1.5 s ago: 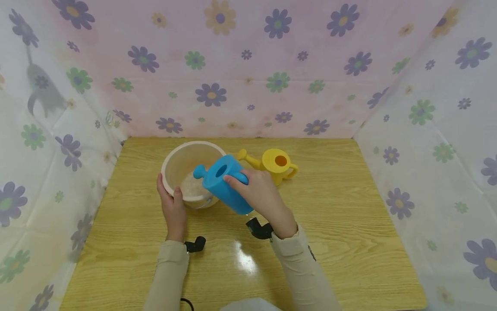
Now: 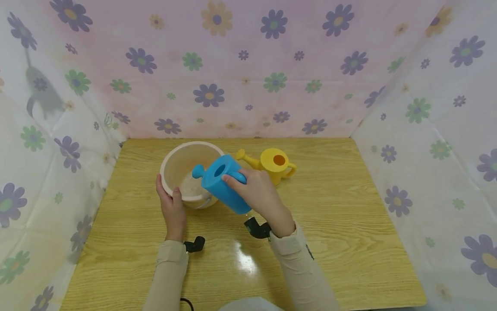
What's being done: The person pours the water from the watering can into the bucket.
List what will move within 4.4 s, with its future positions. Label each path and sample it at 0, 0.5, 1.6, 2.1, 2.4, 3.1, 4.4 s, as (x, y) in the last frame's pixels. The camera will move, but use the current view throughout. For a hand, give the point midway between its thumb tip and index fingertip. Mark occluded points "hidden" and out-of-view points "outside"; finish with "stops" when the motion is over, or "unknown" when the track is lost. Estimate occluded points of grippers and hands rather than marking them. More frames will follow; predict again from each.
blue watering can: (226, 184) (226, 183) (226, 183) (226, 184) (227, 183) (244, 194) (258, 195)
right hand: (237, 184) (237, 184) (236, 184) (237, 184) (237, 184) (264, 197) (281, 203)

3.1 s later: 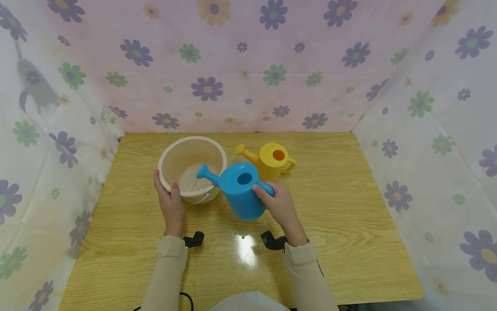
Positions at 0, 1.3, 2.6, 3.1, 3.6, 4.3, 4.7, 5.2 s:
blue watering can: (242, 190) (257, 191) (269, 195) stops
right hand: (263, 194) (280, 199) (296, 199) (294, 197) (296, 194) (293, 181) (296, 175) (302, 166)

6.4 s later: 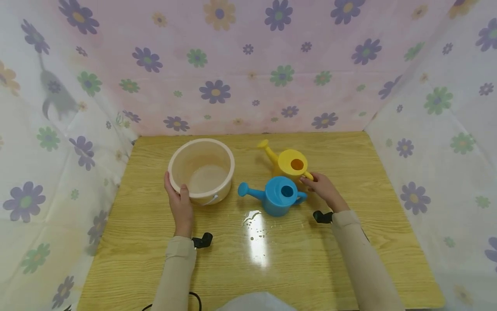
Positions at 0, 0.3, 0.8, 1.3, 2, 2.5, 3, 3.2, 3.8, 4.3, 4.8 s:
yellow watering can: (290, 166) (296, 170) (299, 171) (300, 172) (300, 172) (300, 172) (299, 172) (299, 172) (296, 169) (299, 172) (310, 171)
right hand: (306, 178) (310, 183) (313, 186) (315, 186) (314, 184) (310, 188) (309, 189) (309, 186) (314, 181) (319, 182) (334, 181)

